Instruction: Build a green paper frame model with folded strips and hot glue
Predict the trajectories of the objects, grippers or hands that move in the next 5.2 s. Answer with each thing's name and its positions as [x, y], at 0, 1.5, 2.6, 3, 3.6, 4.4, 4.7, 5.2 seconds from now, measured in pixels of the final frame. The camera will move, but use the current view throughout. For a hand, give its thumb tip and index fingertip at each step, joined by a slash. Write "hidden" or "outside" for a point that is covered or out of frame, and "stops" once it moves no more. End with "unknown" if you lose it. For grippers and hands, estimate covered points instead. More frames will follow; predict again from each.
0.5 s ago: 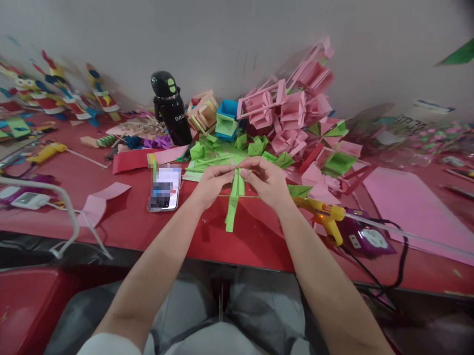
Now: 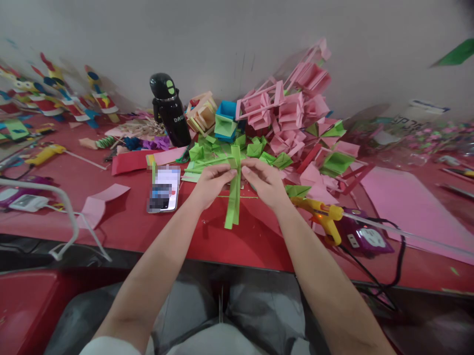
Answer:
folded green paper strip: [236, 185] [221, 187] [218, 183] [219, 185] [218, 181] [218, 173] stops
right hand: [242, 169]/[238, 168] [238, 172]/[244, 177] [234, 176]/[244, 183] [241, 178]/[235, 177] [243, 177]/[233, 175] [232, 179]/[236, 184] [233, 181]/[233, 182] [236, 172]/[238, 183]

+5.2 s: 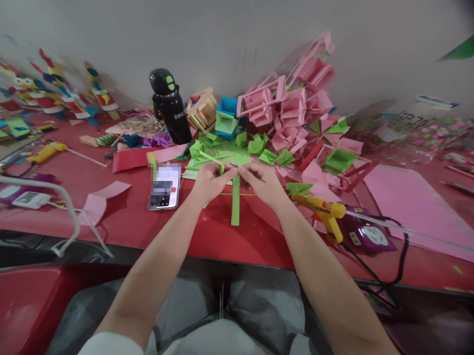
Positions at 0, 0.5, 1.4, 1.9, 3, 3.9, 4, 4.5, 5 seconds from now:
folded green paper strip: [221, 169] [222, 170] [218, 187] [223, 181] [227, 181] [229, 177] [233, 171] [233, 167] [232, 165]
folded green paper strip: [236, 185] [237, 185] [237, 185] [243, 178] [234, 181] [232, 177] [235, 173] stops
left hand: [239, 170]/[235, 177] [245, 173]/[235, 179] [238, 163]/[230, 173] [235, 162]/[238, 166] [234, 161]/[228, 170] [235, 161]/[233, 169] [236, 161]/[235, 166] [233, 162]/[232, 158] [232, 162]/[232, 157]
right hand: [237, 169]/[239, 180] [239, 170]/[244, 180] [238, 171]/[233, 171] [244, 165]/[245, 169] [230, 174]/[235, 171] [225, 180]/[233, 182] [229, 176]/[234, 182] [237, 169]/[239, 166] [236, 170]/[238, 174]

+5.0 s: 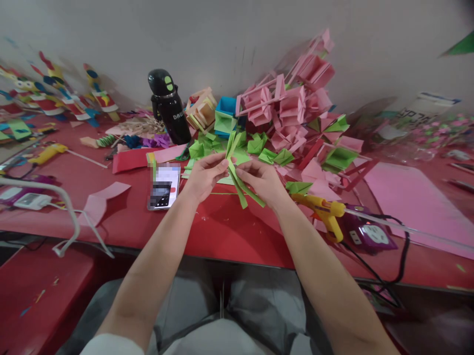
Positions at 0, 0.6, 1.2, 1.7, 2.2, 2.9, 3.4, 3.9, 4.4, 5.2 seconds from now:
folded green paper strip: [230, 165] [214, 156] [213, 156] [219, 155] [222, 157] [219, 154] [200, 145] [221, 153] [230, 151] [243, 156]
folded green paper strip: [235, 171] [221, 163] [220, 162] [225, 163] [226, 165] [228, 169] [260, 152] [244, 170] [245, 165] [247, 159]
left hand: [231, 161]/[231, 157] [214, 151]/[214, 150] [213, 151]/[213, 153] [226, 159]/[224, 158] [234, 170]/[230, 165] [226, 159]/[223, 159] [211, 148]/[209, 148] [221, 151]/[225, 151] [234, 164]/[234, 161] [244, 172]/[238, 182]
right hand: [234, 170]/[237, 173] [228, 178]/[229, 170] [238, 177]/[227, 172] [235, 180]/[225, 178] [234, 181]/[229, 181] [232, 180]/[231, 172] [267, 150]/[259, 153] [234, 174]/[232, 165] [234, 172]/[236, 177] [238, 166]/[246, 171]

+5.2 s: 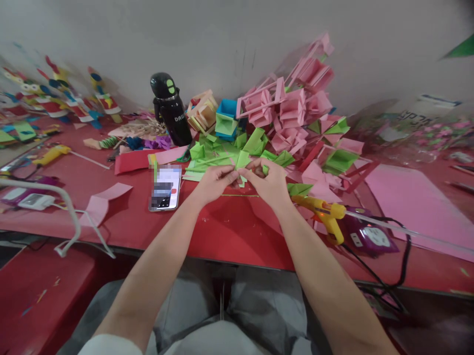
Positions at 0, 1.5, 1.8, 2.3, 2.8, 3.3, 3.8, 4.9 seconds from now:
folded green paper strip: [244, 158] [240, 160] [231, 155] [225, 162] [233, 184] [232, 187] [229, 187] [234, 186]
folded green paper strip: [247, 161] [245, 162] [237, 163] [236, 162] [238, 180] [234, 184] [232, 184] [236, 182]
left hand: [245, 173]/[239, 184] [245, 173]/[242, 181] [241, 171]/[238, 169] [227, 165]/[228, 156] [230, 166]/[238, 172] [237, 179]/[239, 182] [239, 174]/[239, 176] [240, 172]/[238, 168]
right hand: [239, 168]/[246, 173] [239, 166]/[247, 174] [239, 168]/[243, 170] [249, 162]/[248, 161] [252, 156]/[258, 171] [234, 173]/[243, 183] [238, 175]/[232, 171] [237, 172]/[236, 169]

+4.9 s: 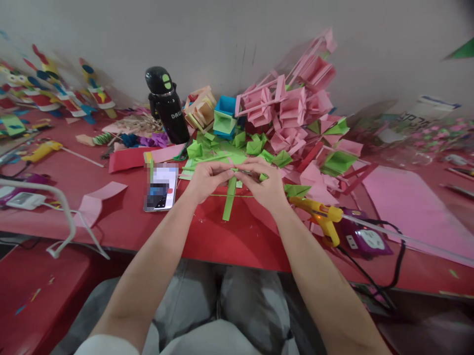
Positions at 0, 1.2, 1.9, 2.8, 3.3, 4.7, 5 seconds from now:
folded green paper strip: [232, 187] [231, 190] [233, 188] [229, 193] [231, 195] [255, 162] [252, 163]
folded green paper strip: [233, 183] [233, 187] [234, 186] [231, 190] [232, 192] [258, 161] [256, 162]
left hand: [238, 173]/[236, 169] [241, 178]/[236, 179] [242, 178]/[239, 183] [233, 174]/[229, 181] [235, 176]/[230, 183] [234, 172]/[240, 163] [235, 165]/[233, 165]
right hand: [235, 173]/[234, 170] [239, 170]/[241, 176] [241, 170]/[243, 177] [236, 172]/[237, 177] [238, 175]/[242, 183] [259, 154]/[262, 170] [254, 157]/[259, 175]

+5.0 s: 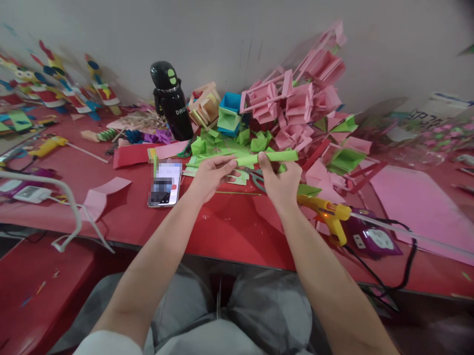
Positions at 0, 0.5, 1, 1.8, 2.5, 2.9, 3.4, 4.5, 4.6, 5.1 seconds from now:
folded green paper strip: [258, 159] [255, 161] [249, 166] [240, 176] [235, 166] [232, 171] [230, 169] [211, 194] [209, 197] [205, 204]
folded green paper strip: [261, 158] [260, 159] [256, 161] [249, 175] [243, 164] [243, 166] [249, 168] [251, 181] [251, 180] [255, 197]
left hand: [240, 161]/[238, 161] [238, 160]/[231, 169] [246, 173]/[244, 173] [242, 177]/[243, 179] [240, 177]/[238, 173] [243, 175]/[239, 173] [233, 179]/[238, 168] [229, 229]/[218, 186] [220, 209]/[218, 189] [207, 197]/[208, 193]
right hand: [260, 153]/[264, 172] [254, 156]/[266, 177] [253, 158]/[253, 160] [238, 181]/[244, 195] [217, 199]/[218, 190] [237, 167]/[255, 144] [239, 172]/[246, 162] [252, 159]/[249, 163] [246, 153]/[244, 158] [228, 166]/[228, 167]

